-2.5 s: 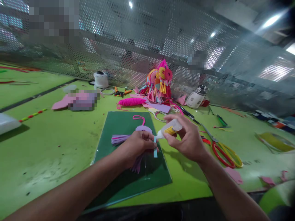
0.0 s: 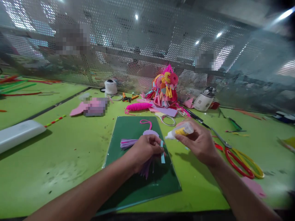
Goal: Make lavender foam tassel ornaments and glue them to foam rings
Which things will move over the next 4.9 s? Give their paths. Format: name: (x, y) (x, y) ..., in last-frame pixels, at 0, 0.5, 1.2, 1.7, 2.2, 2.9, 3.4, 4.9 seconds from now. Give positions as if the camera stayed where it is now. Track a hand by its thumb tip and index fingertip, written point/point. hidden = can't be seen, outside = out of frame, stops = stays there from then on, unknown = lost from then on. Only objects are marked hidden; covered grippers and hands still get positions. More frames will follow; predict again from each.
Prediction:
white glue bottle with yellow label: (181, 131) (179, 133) (176, 139) (176, 137) (176, 138) (179, 138) (178, 136) (177, 139)
right hand: (176, 137)/(177, 131) (174, 139)/(175, 134) (171, 145)/(172, 138) (170, 143)/(172, 138) (170, 143)/(172, 138) (171, 143)/(173, 138) (171, 140)/(175, 138) (171, 144)/(174, 141)

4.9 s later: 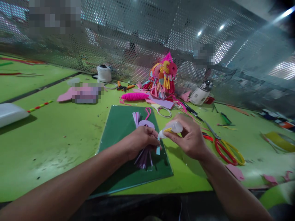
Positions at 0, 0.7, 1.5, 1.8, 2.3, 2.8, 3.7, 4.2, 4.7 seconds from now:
right hand: (165, 133)/(168, 130) (165, 131)/(169, 129) (164, 132)/(169, 131) (164, 132)/(169, 131) (164, 132)/(169, 130) (169, 130)/(172, 127) (166, 130)/(169, 128) (166, 128)/(171, 129) (165, 127)/(170, 128)

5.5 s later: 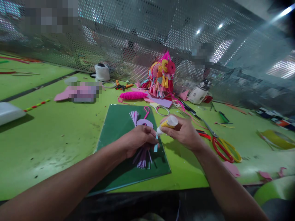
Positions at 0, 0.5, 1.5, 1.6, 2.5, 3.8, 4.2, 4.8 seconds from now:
white glue bottle with yellow label: (168, 124) (172, 123) (169, 125) (169, 125) (170, 125) (174, 123) (170, 124) (170, 123)
right hand: (161, 130)/(163, 126) (164, 126)/(167, 126) (162, 126)/(164, 128) (162, 126)/(164, 128) (162, 126)/(165, 127) (166, 125)/(169, 128) (163, 127)/(166, 128) (163, 125)/(167, 127)

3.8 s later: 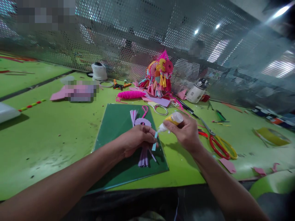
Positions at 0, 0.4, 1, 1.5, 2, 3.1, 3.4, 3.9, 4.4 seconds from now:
white glue bottle with yellow label: (171, 122) (167, 123) (168, 122) (166, 123) (166, 125) (165, 126) (169, 121) (171, 118) (172, 119)
light blue foam strip: (155, 141) (154, 142) (155, 142) (154, 141) (154, 142) (154, 142) (154, 141) (154, 141) (152, 133)
left hand: (159, 141)/(156, 138) (159, 141)/(157, 138) (159, 141)/(157, 138) (159, 141)/(157, 138) (158, 142)/(156, 139) (158, 141)/(154, 138) (158, 141)/(155, 137) (158, 140)/(154, 135) (159, 134)/(155, 126)
right hand: (163, 124)/(167, 126) (160, 125)/(163, 126) (161, 123)/(164, 125) (159, 126)/(163, 127) (159, 128)/(161, 129) (157, 129)/(161, 130) (161, 122)/(165, 125) (164, 117)/(167, 119) (175, 118)/(170, 115)

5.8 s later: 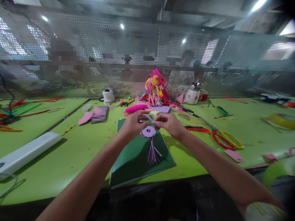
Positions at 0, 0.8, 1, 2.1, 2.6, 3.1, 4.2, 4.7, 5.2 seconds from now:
light blue foam strip: (150, 119) (153, 132) (152, 135) (149, 142) (148, 144) (149, 144) (149, 144) (149, 144) (150, 141)
left hand: (150, 123)/(151, 114) (139, 136)/(138, 138) (142, 137)/(140, 140) (142, 134)/(137, 142) (141, 138)/(137, 143) (142, 138)/(139, 143) (143, 137)/(140, 142) (143, 138)/(140, 142) (145, 138)/(145, 144)
right hand: (153, 123)/(155, 124) (153, 132)/(154, 133) (151, 133)/(154, 135) (146, 141)/(148, 144) (145, 142)/(148, 145) (146, 142)/(148, 145) (145, 141)/(148, 145) (145, 141)/(148, 145) (147, 139)/(148, 143)

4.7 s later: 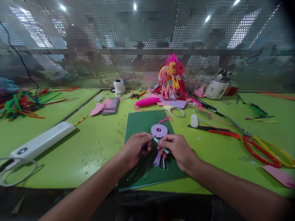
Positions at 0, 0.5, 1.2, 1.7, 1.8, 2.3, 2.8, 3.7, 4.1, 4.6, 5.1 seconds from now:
light blue foam strip: (161, 145) (163, 144) (161, 146) (159, 142) (159, 142) (158, 143) (159, 142) (160, 134) (160, 134) (158, 136) (154, 136)
lavender foam tassel ornament with ring and pink loop: (159, 133) (159, 133) (159, 133) (158, 134) (158, 135) (158, 136) (158, 136) (158, 138) stops
left hand: (155, 138)/(150, 142) (156, 138)/(156, 144) (156, 140)/(153, 143) (158, 142)/(160, 146) (157, 143)/(159, 148) (155, 144)/(155, 153) (156, 145)/(158, 149) (156, 152)/(160, 147) (156, 151)/(160, 146) (158, 155)/(164, 148) (152, 143)/(153, 142)
right hand: (157, 142)/(160, 147) (159, 141)/(160, 145) (159, 143)/(155, 141) (157, 138)/(158, 140) (157, 138)/(159, 142) (157, 139)/(159, 143) (158, 138)/(160, 142) (155, 140)/(161, 143) (156, 141)/(161, 143) (158, 144)/(161, 144) (161, 145)/(159, 149)

